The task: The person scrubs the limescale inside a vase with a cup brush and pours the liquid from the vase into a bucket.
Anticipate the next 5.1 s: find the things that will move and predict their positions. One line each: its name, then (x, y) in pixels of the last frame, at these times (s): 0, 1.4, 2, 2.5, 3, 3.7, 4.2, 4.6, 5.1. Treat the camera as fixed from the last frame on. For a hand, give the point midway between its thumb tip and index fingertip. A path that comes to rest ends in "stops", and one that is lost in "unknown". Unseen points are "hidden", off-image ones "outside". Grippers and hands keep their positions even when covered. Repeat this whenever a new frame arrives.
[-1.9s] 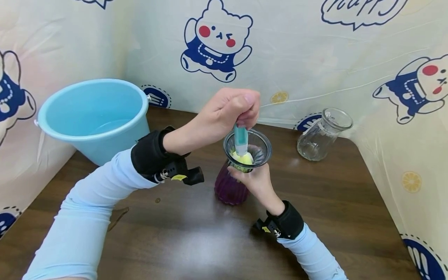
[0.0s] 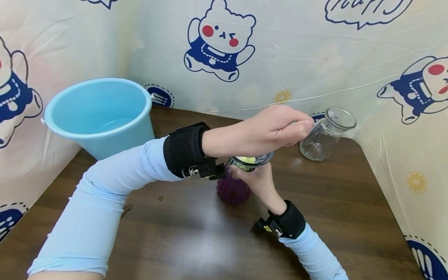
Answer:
teal-handled yellow sponge cup brush: (248, 159) (254, 150) (253, 148) (244, 155) (247, 148) (248, 143) (245, 155) (244, 153) (242, 139)
left hand: (293, 133) (292, 111) (288, 101) (263, 118) (267, 97) (263, 82) (256, 112) (252, 103) (237, 72)

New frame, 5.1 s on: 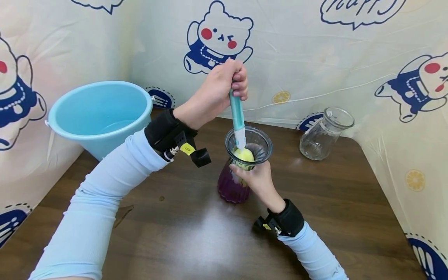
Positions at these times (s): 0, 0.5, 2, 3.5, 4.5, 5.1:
teal-handled yellow sponge cup brush: (240, 137) (244, 154) (242, 146) (244, 160) (231, 175) (249, 144)
left hand: (234, 72) (243, 111) (244, 109) (280, 125) (268, 130) (288, 95)

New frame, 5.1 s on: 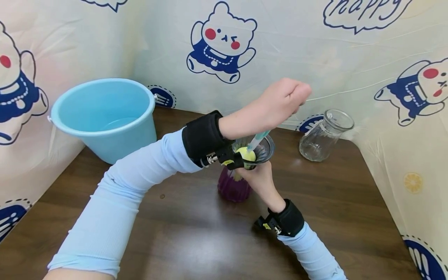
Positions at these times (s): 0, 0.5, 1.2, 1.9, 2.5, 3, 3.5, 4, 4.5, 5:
teal-handled yellow sponge cup brush: (253, 143) (245, 151) (244, 150) (250, 138) (245, 156) (248, 143) (248, 134) (244, 152) (241, 150) (243, 136)
left hand: (293, 96) (272, 105) (268, 103) (272, 72) (259, 116) (261, 84) (253, 67) (243, 104) (236, 103) (232, 77)

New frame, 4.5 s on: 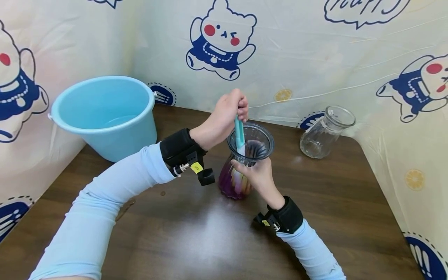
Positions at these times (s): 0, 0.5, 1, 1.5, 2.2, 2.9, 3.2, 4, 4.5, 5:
teal-handled yellow sponge cup brush: (241, 149) (242, 135) (240, 143) (244, 152) (249, 153) (252, 141) (251, 142) (244, 156) (235, 171) (254, 144)
left hand: (235, 101) (231, 75) (228, 94) (246, 122) (257, 124) (269, 107) (271, 111) (266, 132) (268, 132) (295, 106)

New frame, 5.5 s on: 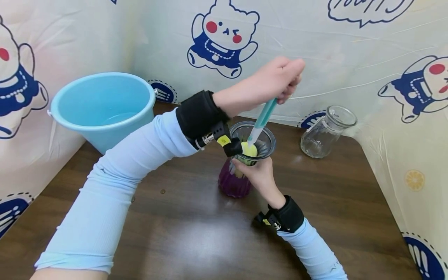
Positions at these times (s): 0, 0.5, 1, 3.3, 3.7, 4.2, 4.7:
teal-handled yellow sponge cup brush: (255, 135) (246, 145) (242, 150) hidden hidden hidden hidden
left hand: (289, 76) (270, 94) (260, 112) unknown

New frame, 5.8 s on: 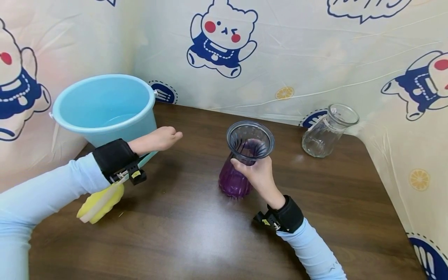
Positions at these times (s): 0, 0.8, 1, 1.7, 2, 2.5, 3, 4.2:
teal-handled yellow sponge cup brush: (122, 180) (138, 179) (141, 177) (146, 175) stops
purple ribbed glass vase: (242, 161) (242, 160) (243, 160) (242, 160) (243, 159) (243, 160) (242, 160) (246, 135)
left hand: (170, 138) (178, 132) (177, 134) (175, 142) (176, 142) (185, 133) (193, 120) (99, 84)
right hand: (234, 152) (234, 152) (234, 152) (234, 152) (234, 152) (234, 152) (234, 152) (236, 124)

